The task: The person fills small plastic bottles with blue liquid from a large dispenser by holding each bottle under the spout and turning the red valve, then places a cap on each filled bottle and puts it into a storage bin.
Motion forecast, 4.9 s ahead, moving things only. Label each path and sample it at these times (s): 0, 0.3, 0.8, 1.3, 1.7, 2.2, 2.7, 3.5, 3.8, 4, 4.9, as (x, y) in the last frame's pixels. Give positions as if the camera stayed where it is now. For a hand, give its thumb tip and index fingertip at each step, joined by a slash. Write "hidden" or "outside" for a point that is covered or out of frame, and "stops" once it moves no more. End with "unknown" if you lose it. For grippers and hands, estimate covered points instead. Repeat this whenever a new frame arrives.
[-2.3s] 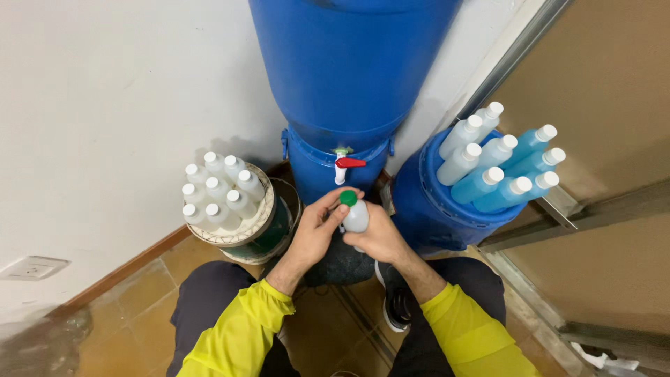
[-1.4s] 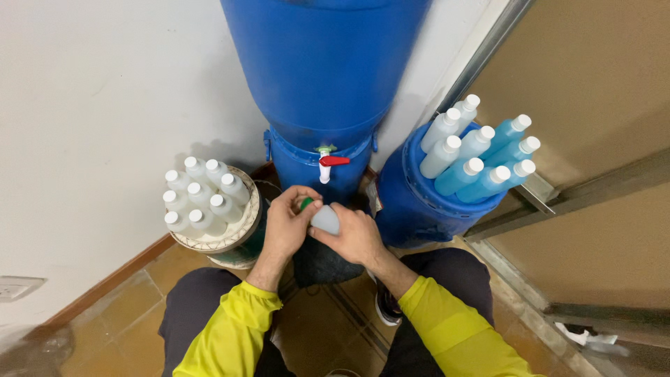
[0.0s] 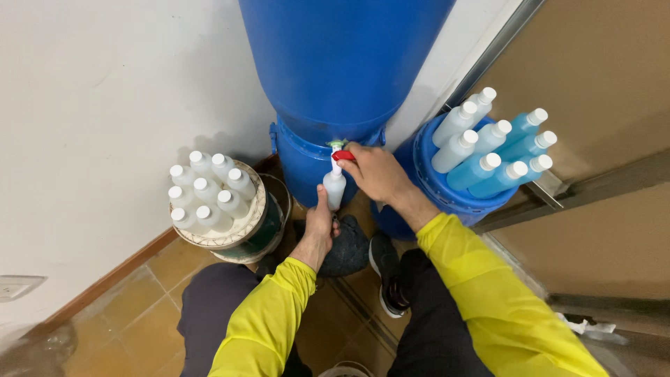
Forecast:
right hand: (341, 157)/(346, 150) (335, 166)/(350, 169) (330, 161)/(344, 181) (348, 260)/(366, 262) (324, 318)/(344, 309) (324, 312)/(343, 304) stops

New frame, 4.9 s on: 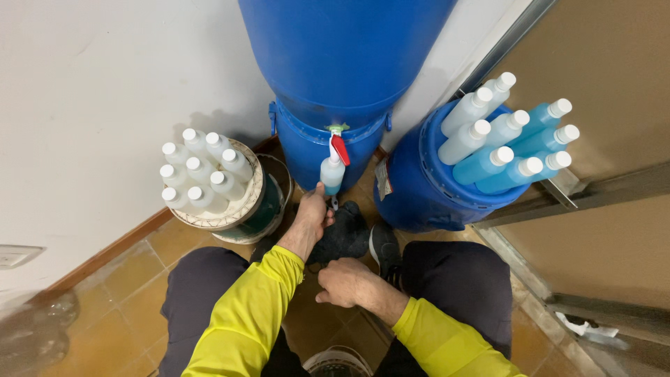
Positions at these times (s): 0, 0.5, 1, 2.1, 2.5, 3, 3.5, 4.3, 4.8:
left hand: (318, 181)/(328, 189) (320, 185)/(327, 188) (317, 174)/(329, 187) (319, 175)/(328, 189) (319, 175)/(326, 188) (320, 176)/(323, 189) (319, 176)/(323, 189) (318, 175)/(323, 187) (321, 198)/(325, 199)
right hand: (316, 299)/(338, 295) (316, 299)/(336, 294) (317, 298)/(335, 293) (342, 169)/(346, 144) (340, 172)/(345, 145) (341, 171)/(344, 146) (342, 170)/(344, 145) (354, 149)/(345, 136) (320, 200)/(320, 176)

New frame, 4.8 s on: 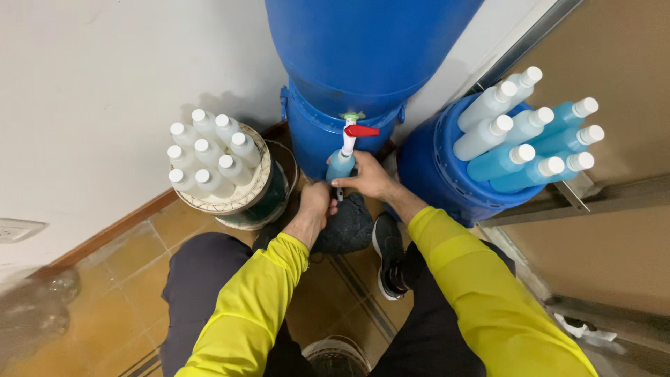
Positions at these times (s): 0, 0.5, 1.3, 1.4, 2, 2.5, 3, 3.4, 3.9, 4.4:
plastic bottle with green cap: (339, 168) (348, 185) (350, 214) (356, 208) (357, 228) (638, 40) (544, 87) (538, 96) stops
green bottle cap: hidden (333, 173) (359, 203) (362, 199) (361, 210) outside (568, 74) (568, 76) (568, 79) (569, 83)
plastic bottle with white cap: (520, 87) (520, 87) (520, 87) (520, 87) (520, 87) (520, 87) (520, 87) (520, 87) (558, 26) (354, 201)
white bottle cap: (533, 74) (533, 74) (533, 74) (533, 74) (533, 74) (533, 74) (533, 74) (533, 74) (590, 21) (363, 190)
left hand: (329, 186)/(333, 187) (331, 177)/(339, 154) (371, 226)/(379, 171) (338, 183)/(352, 150) (389, 230)/(410, 195) (369, 197)/(376, 192) (371, 205)/(374, 199) (367, 206)/(371, 199) (362, 200)/(367, 186) (368, 221)/(367, 196)
right hand: (329, 187)/(330, 162) (329, 209)/(332, 184) (333, 233)/(339, 199) (337, 228)/(343, 194) (340, 247)/(341, 212) (600, 51)/(663, 20) (529, 104)/(566, 85) (536, 100)/(551, 61) (551, 35)/(570, 19) (357, 190)/(354, 185)

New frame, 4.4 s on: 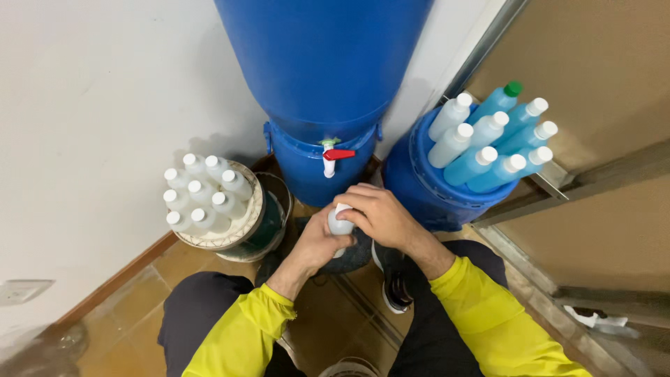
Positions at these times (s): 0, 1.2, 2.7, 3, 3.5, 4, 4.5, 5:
plastic bottle with white cap: (339, 222) (339, 218) (326, 187) (325, 188) (326, 180) (327, 188) stops
white bottle cap: (343, 210) (359, 183) (332, 218) (331, 216) (333, 216) (336, 217) (338, 217) (348, 201)
left hand: (357, 239)/(353, 215) (356, 231)/(347, 207) (329, 153)/(332, 162) (329, 163)/(330, 169) (391, 212)/(398, 198) outside (311, 187)/(311, 191) (312, 182)/(313, 193)
right hand: (337, 212)/(335, 207) (343, 185)/(327, 182) (312, 199)/(333, 186) (311, 201)/(334, 186) (316, 203)/(330, 185) (317, 207)/(339, 183) (328, 212)/(336, 183) (339, 212)/(333, 173)

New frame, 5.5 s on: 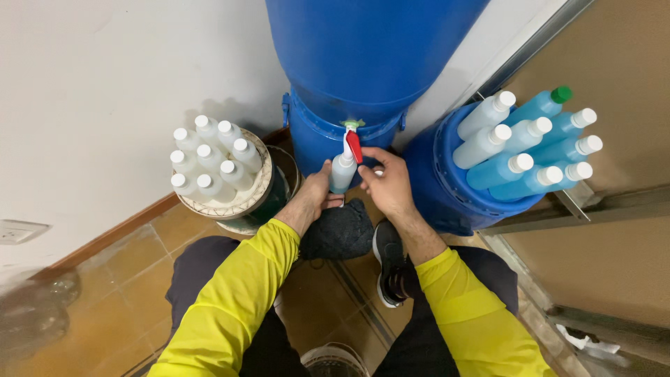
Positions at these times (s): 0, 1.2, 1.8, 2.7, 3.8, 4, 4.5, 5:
white bottle cap: (378, 172) (397, 162) (389, 166) hidden hidden hidden hidden hidden
right hand: (360, 169)/(358, 148) (371, 150)/(373, 145) (370, 160)/(364, 148) (367, 169)/(359, 163) (350, 160)/(361, 136) stops

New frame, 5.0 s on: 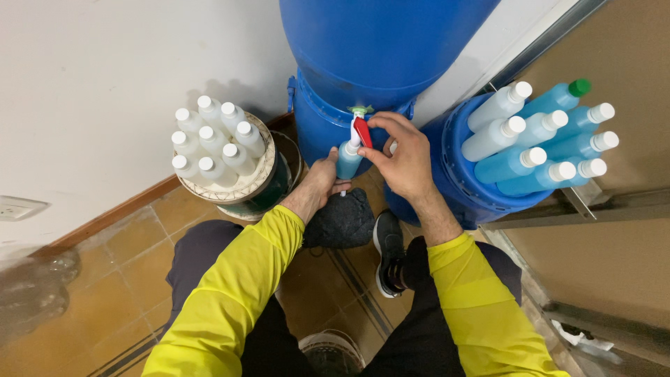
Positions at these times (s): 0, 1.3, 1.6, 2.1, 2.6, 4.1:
plastic bottle with white cap: (349, 160) (353, 170) (352, 197) (346, 202) (346, 200) (553, 75)
white bottle cap: hidden (397, 162) (358, 195) (346, 205) (353, 195) (585, 52)
left hand: (335, 146)/(336, 159) (364, 184)/(356, 162) (369, 215)/(364, 187) (358, 221)/(352, 192) (357, 219)/(353, 190) (343, 255)/(349, 231)
right hand: (360, 147)/(370, 123) (393, 167)/(378, 157) (356, 192)/(346, 172) (354, 200)/(344, 182) (355, 206)/(352, 166) (578, 54)/(591, 42)

